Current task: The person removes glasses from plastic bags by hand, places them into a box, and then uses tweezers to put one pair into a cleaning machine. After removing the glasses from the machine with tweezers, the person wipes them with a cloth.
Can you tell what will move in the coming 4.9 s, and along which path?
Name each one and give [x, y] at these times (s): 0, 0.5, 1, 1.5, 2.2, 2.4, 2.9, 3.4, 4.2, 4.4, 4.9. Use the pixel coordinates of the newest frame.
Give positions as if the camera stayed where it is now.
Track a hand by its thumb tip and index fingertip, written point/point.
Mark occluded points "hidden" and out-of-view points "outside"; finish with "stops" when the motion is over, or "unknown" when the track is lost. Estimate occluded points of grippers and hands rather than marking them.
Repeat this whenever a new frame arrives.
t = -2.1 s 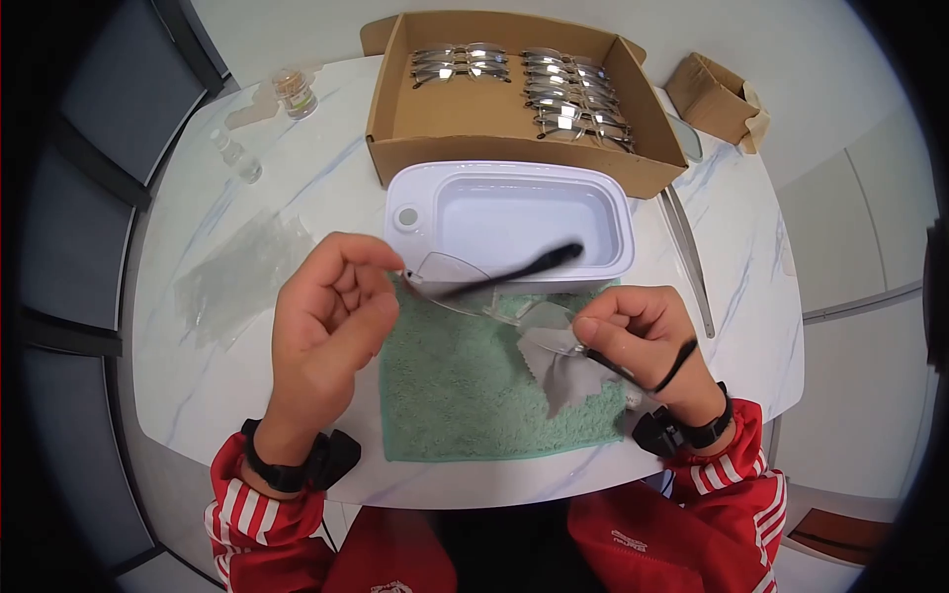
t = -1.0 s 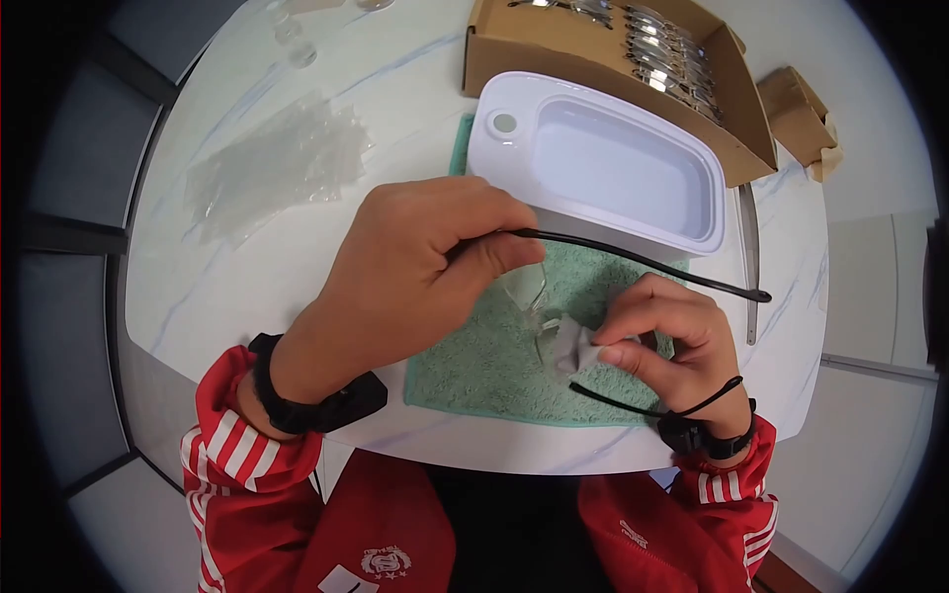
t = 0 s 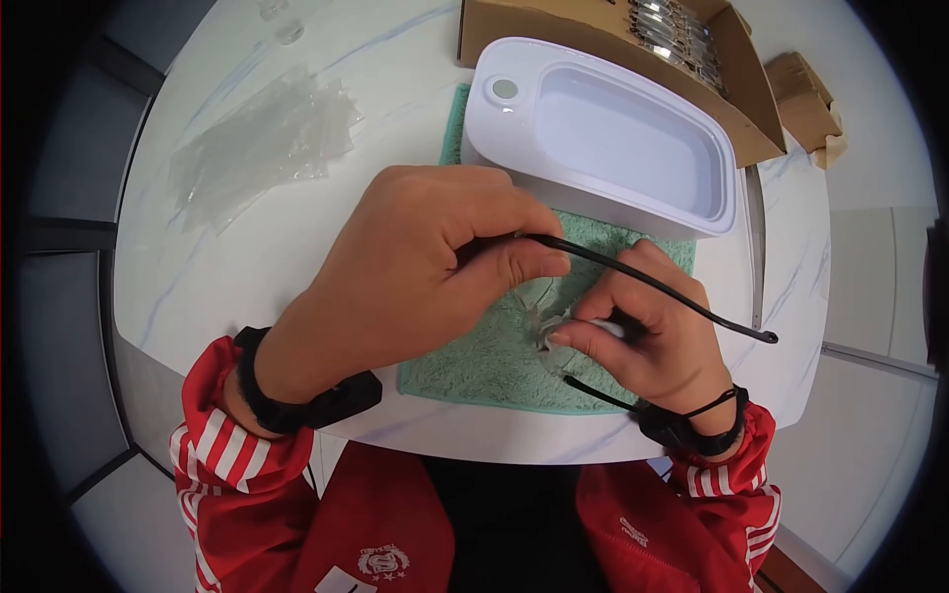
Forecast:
clear-framed glasses with black temples: [540, 316] [543, 316] [537, 317] [528, 322] [546, 335] [543, 342] [546, 347] [541, 353] [552, 355] [544, 363] [598, 316]
gray lens cloth: [575, 334] [571, 328] [567, 335] [561, 334] [560, 297] [556, 296] [561, 298] [551, 319] [565, 319] [555, 328] [624, 309]
left hand: [542, 260]/[541, 243] [542, 260]/[542, 240] [542, 260]/[540, 242] [537, 263]/[532, 243] [532, 261]/[554, 255] [531, 266]/[571, 260] [543, 277]/[577, 274] [539, 285]/[563, 285] [539, 285]/[559, 285] [550, 291]/[566, 293] [527, 224]/[525, 231]
right hand: [566, 346]/[596, 329] [575, 348]/[603, 333] [569, 354]/[599, 339] [574, 354]/[601, 337] [571, 281]/[588, 269] [561, 285]/[583, 274] [565, 298]/[591, 301] [557, 326]/[598, 323] [568, 329]/[612, 338] [560, 331]/[606, 335] [665, 298]/[659, 272]

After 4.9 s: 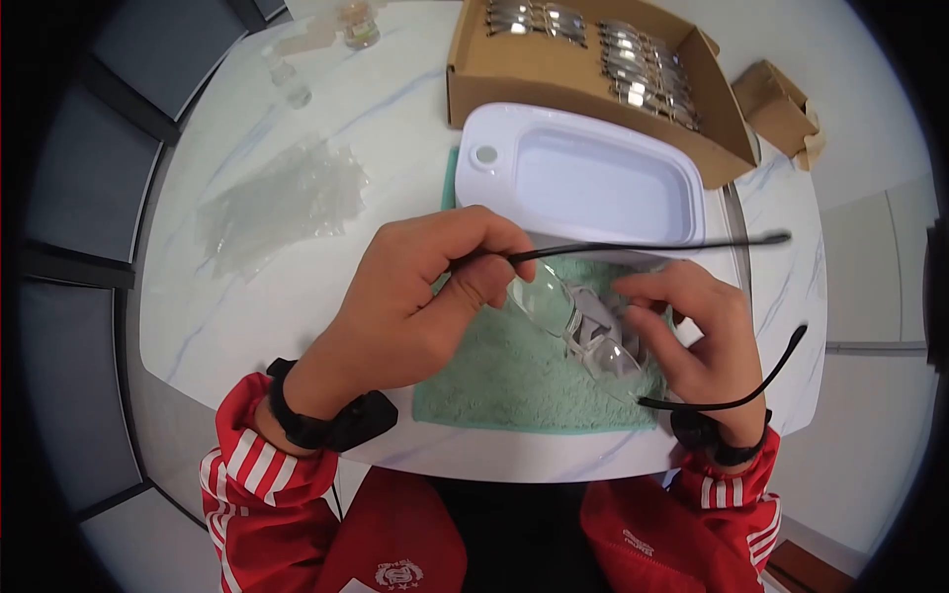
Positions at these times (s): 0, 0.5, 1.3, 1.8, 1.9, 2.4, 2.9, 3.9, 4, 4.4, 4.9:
clear-framed glasses with black temples: [578, 334] [603, 276] [622, 310] [599, 424] [614, 477] [525, 226] [546, 252] [630, 197] [635, 195] [624, 207] [619, 207]
left hand: [513, 264]/[514, 270] [486, 246]/[490, 242] [518, 285]/[532, 190] [495, 325]/[528, 278] [508, 342]/[512, 303] [484, 172]/[497, 172] [496, 181]/[515, 201] [530, 245]/[555, 219] [534, 270]/[561, 208] [552, 281]/[560, 211] [555, 278]/[564, 228]
right hand: [645, 316]/[637, 294] [710, 303]/[713, 284] [715, 259]/[703, 280] [725, 303]/[706, 331] [743, 331]/[700, 353] [700, 296]/[640, 279] [607, 350]/[606, 295] [697, 268]/[684, 259] [696, 268]/[684, 259] [677, 289]/[657, 261] [616, 340]/[601, 311]

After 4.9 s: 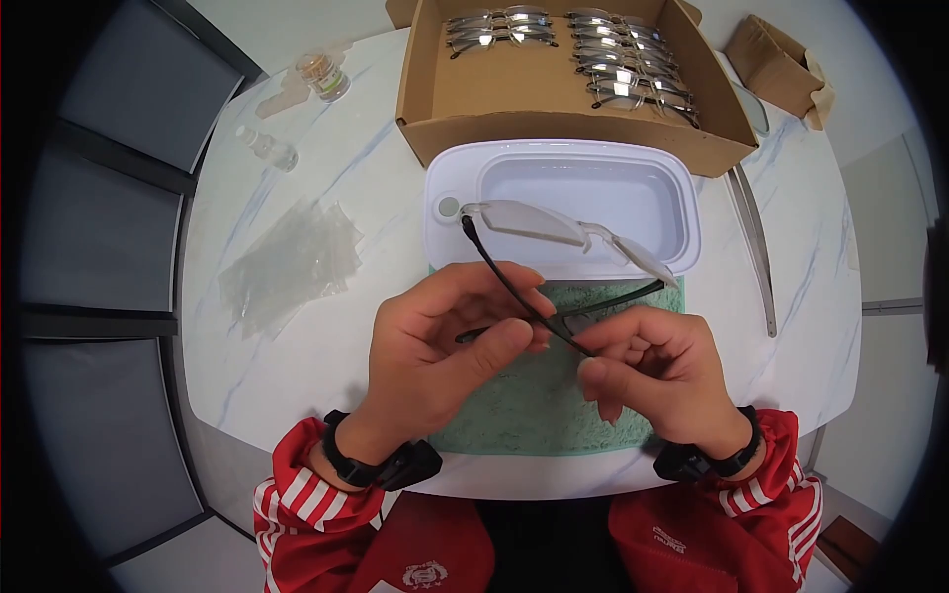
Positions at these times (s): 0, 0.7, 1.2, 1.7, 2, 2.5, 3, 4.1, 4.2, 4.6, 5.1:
clear-framed glasses with black temples: [584, 242] [586, 250] [567, 261] [563, 263] [568, 312] [589, 278] [570, 301] [546, 363] [549, 364] [557, 380] [560, 379]
left hand: [518, 330]/[526, 275] [528, 339]/[534, 291] [539, 342]/[533, 310] [536, 345]/[532, 315] [540, 356]/[540, 331] [532, 350]/[526, 309] [507, 354]/[524, 330] [545, 360]/[552, 348] [549, 361]/[556, 348] [552, 373]/[557, 350] [541, 365]/[548, 343]
right hand: [593, 377]/[579, 348] [599, 361]/[595, 297] [589, 378]/[582, 314] [587, 379]/[579, 315] [602, 369]/[593, 320] [597, 370]/[584, 342] [629, 351]/[605, 312] [589, 372]/[586, 369] [588, 372]/[586, 365] [573, 402]/[572, 369] [577, 408]/[555, 372]

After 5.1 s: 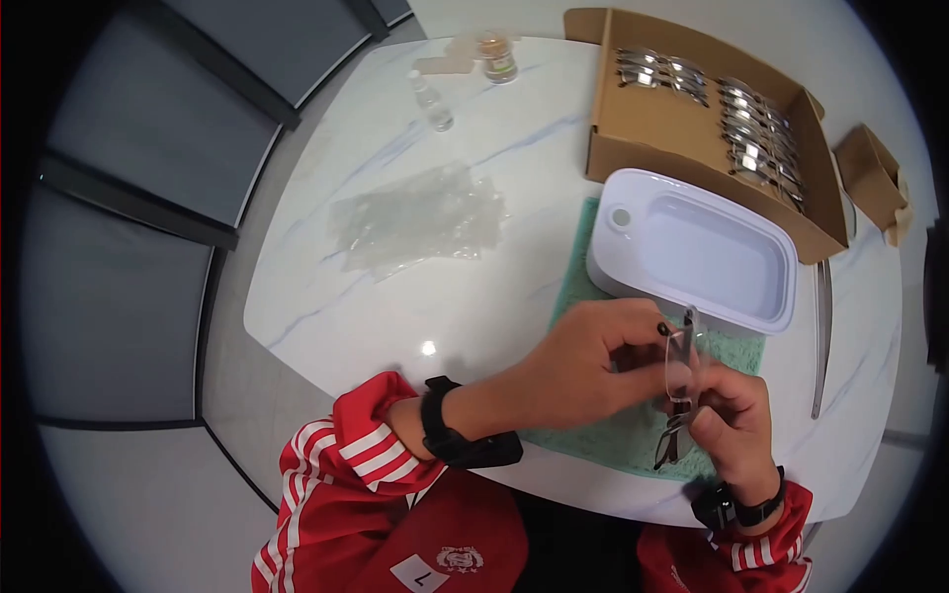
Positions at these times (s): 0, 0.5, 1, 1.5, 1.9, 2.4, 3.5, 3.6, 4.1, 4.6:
clear-framed glasses with black temples: [679, 393] [726, 371] [758, 369] [741, 380] [839, 366] [851, 346] [785, 354] [753, 381] [737, 385] [706, 355]
clear plastic bag: hidden hidden [456, 227] [474, 255] [706, 381] [760, 321] [731, 378] [734, 385] [735, 385] [706, 352]
left hand: [669, 376]/[677, 360] [666, 360]/[684, 320] [460, 219]/[467, 184] [455, 244]/[464, 221] [724, 367]/[709, 354] [765, 330]/[752, 303] [757, 377]/[754, 351] [755, 385]/[752, 363] [779, 363]/[775, 350] [795, 299]/[786, 290]
right hand: [688, 419]/[675, 386] [748, 388]/[710, 364] [784, 374]/[746, 363] [761, 387]/[728, 379] [857, 398]/[843, 364] [859, 384]/[863, 343] [800, 379]/[800, 301] [806, 361]/[791, 290] [873, 300]/[808, 228] [800, 318]/[811, 277]

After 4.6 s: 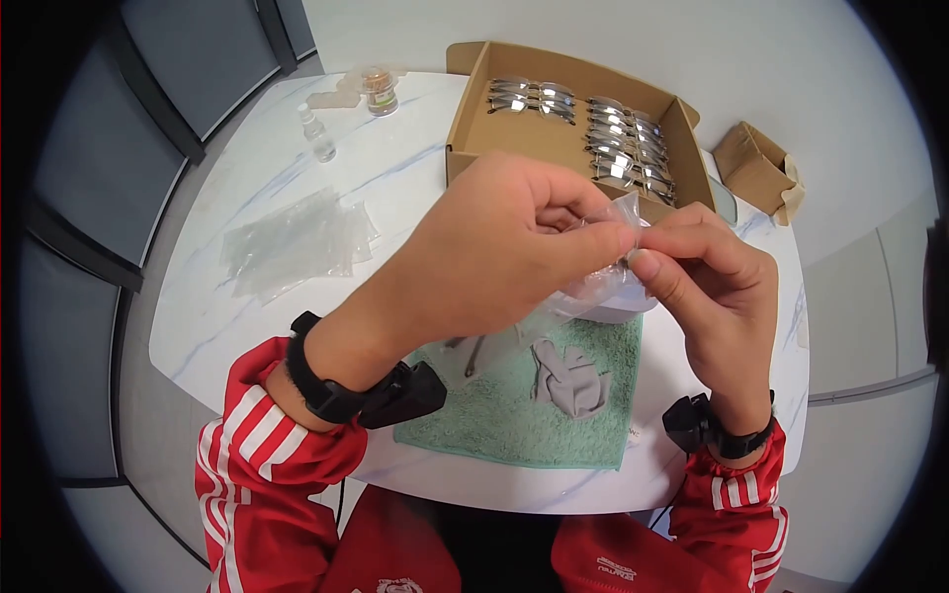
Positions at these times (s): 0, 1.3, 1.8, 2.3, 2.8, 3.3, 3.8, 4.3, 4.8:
clear-framed glasses with black temples: [541, 314] [629, 187] [642, 203] [509, 318] [539, 380] [733, 328] [761, 269] [756, 265] [758, 227]
clear plastic bag: [541, 311] [631, 180] [645, 199] [506, 322] [537, 385] [733, 328] [758, 268] [753, 267] [755, 227]
left hand: [621, 241]/[618, 241] [562, 173]/[575, 154] [576, 212]/[572, 195] [489, 326]/[490, 299] [518, 374]/[521, 355] [501, 318]/[512, 316] [422, 260]/[443, 258] [408, 258]/[418, 265] [399, 236]/[408, 247]
right hand: [638, 263]/[644, 224] [748, 192]/[730, 209] [747, 209]/[730, 231] [630, 356]/[660, 288] [596, 426]/[606, 374] [752, 354]/[757, 328] [771, 289]/[774, 272] [771, 280]/[770, 270] [771, 237]/[769, 232]

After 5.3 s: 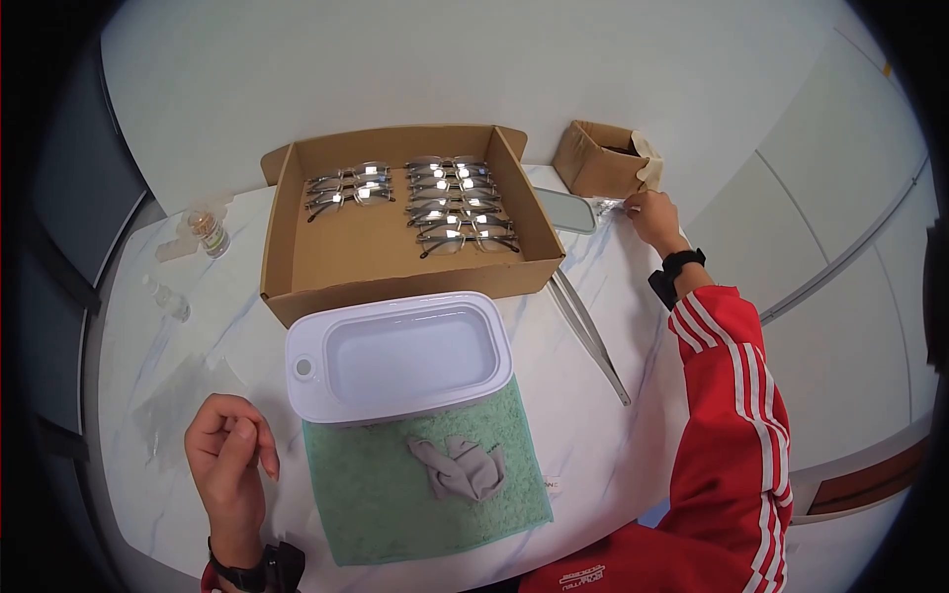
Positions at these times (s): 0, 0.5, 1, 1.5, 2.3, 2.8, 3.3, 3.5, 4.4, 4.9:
long metal tweezers: [592, 335] [592, 335] [592, 335] [592, 335] [517, 190] [349, 191] [354, 190] [374, 179] [495, 331] [607, 309]
clear-framed glasses with black temples: [350, 200] [350, 200] [350, 200] [350, 200] [350, 200] [350, 200] [354, 206] [362, 197] [407, 356] [407, 356]
left hand: [241, 419]/[254, 419] [242, 421]/[254, 421] [246, 426]/[256, 424] [240, 429]/[256, 427] [244, 447]/[254, 432] [232, 443]/[248, 432] [233, 448]/[250, 439] [238, 451]/[253, 442] [237, 443]/[249, 437] [244, 398]/[251, 401]
right hand: [634, 211]/[627, 209] [630, 207]/[622, 204] [632, 208]/[626, 200] [597, 252]/[605, 251] [540, 212]/[543, 184] [381, 191]/[377, 171] [390, 187]/[388, 167] [407, 181]/[405, 163] [551, 353]/[530, 312] [628, 271]/[589, 260]

